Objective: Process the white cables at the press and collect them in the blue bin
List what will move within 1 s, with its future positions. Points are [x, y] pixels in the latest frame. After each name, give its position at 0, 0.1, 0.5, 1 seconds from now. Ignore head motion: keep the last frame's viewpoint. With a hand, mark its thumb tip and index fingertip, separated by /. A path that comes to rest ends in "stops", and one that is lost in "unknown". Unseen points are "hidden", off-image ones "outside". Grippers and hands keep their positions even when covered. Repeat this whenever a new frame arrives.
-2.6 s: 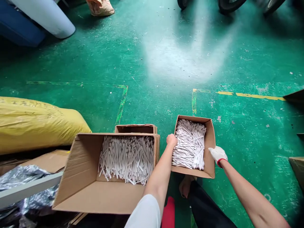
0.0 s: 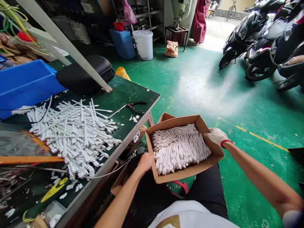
small cardboard box of white cables: [183, 149] [182, 144] [178, 134] [177, 134]
left hand: [154, 155]/[154, 159] [160, 161]/[161, 164] [172, 152]/[173, 157] [165, 185]/[164, 189]
right hand: [205, 133]/[207, 136] [202, 125]/[205, 127] [181, 108]/[185, 110] [186, 115]/[189, 110]

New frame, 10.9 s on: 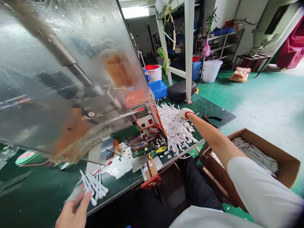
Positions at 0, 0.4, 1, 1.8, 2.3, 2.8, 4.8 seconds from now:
pair of white cables: hidden hidden [171, 174] [155, 172] [148, 170] [145, 168] [143, 172]

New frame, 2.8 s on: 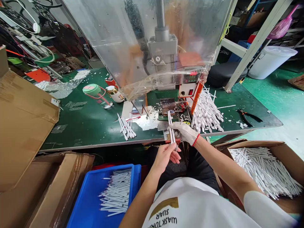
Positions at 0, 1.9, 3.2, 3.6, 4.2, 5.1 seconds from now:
pair of white cables: hidden hidden hidden hidden [194, 132] [171, 129]
right hand: [169, 126]/[170, 129] [167, 116]/[167, 121] unknown

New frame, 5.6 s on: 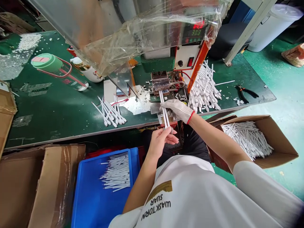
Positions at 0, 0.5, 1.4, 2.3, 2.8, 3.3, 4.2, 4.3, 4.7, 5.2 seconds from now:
pair of white cables: [164, 111] [165, 113] [165, 116] [126, 113] [106, 111] hidden hidden hidden hidden hidden
pair of white cables: hidden hidden hidden hidden hidden hidden [188, 109] [184, 110] [166, 111] [166, 113]
right hand: [159, 105]/[161, 109] [159, 97]/[159, 102] [157, 96]/[158, 102] [217, 83]/[217, 91] [205, 85]/[211, 86] [213, 91]/[212, 85] [183, 120]/[183, 121] [180, 119]/[180, 121] [163, 109]/[166, 112] [161, 107]/[165, 110]

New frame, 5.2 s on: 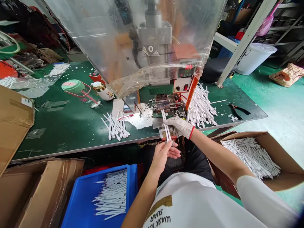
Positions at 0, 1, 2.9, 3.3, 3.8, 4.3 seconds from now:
pair of white cables: hidden hidden hidden [204, 111] [188, 123] [168, 127]
right hand: [161, 122]/[166, 125] [160, 111]/[159, 116] [206, 109]/[210, 108] [202, 112]/[203, 113] [183, 136]/[182, 136] [165, 125]/[169, 129]

